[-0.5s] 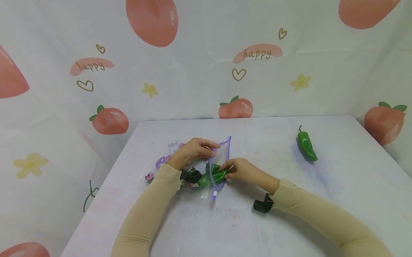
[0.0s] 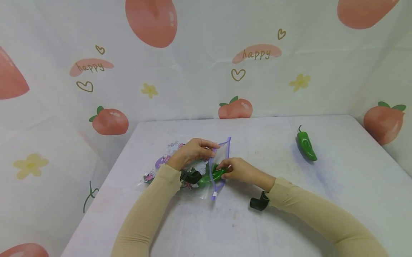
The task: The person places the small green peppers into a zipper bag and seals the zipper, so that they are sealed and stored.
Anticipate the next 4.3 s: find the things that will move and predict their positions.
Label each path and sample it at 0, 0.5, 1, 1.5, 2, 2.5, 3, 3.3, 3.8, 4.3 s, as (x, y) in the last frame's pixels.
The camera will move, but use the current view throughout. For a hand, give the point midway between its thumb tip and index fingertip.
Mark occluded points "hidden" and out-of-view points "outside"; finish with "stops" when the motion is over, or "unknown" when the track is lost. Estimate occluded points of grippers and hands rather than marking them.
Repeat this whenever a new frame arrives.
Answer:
right hand: (218, 175) (217, 173) (222, 168) (240, 150) (270, 132) (293, 131) (308, 139) (309, 143) (309, 146) (308, 147)

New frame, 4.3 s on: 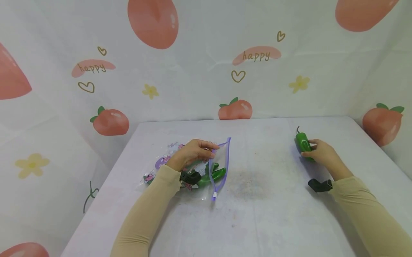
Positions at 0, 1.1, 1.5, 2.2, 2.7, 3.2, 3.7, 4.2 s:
small green pepper: (305, 146) (298, 144) (296, 145) (291, 144) (286, 145) (276, 147) (268, 154) (259, 163)
right hand: (308, 148) (306, 150) (304, 149) (298, 149) (295, 150) (285, 153) (276, 159) (266, 167)

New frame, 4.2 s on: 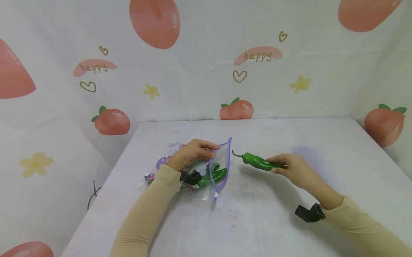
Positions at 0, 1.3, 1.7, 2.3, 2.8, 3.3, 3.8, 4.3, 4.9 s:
small green pepper: (261, 163) (242, 177) (235, 178) (230, 178) (225, 177) (221, 177) (217, 175) (214, 176) (213, 176)
right hand: (268, 167) (248, 180) (241, 179) (234, 178) (229, 175) (227, 171) (225, 166) (221, 168) (221, 169)

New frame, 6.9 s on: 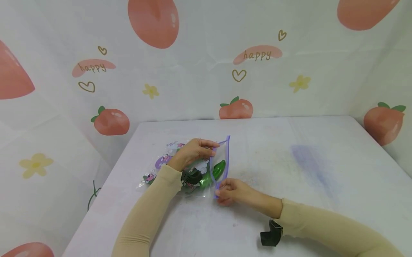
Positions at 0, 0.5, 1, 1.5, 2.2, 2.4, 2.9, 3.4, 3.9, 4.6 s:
left hand: (215, 150) (212, 154) (213, 190) (223, 207) (221, 196) (220, 196) (220, 194) (221, 193) (220, 193) (223, 196)
right hand: (215, 195) (217, 192) (221, 186) (221, 185) (221, 186) (221, 185) (221, 181) (220, 169) (221, 155) (225, 140)

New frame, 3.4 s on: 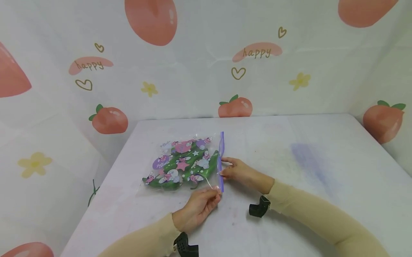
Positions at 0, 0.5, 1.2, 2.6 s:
right hand: (219, 168) (220, 154) (224, 139) (228, 146)

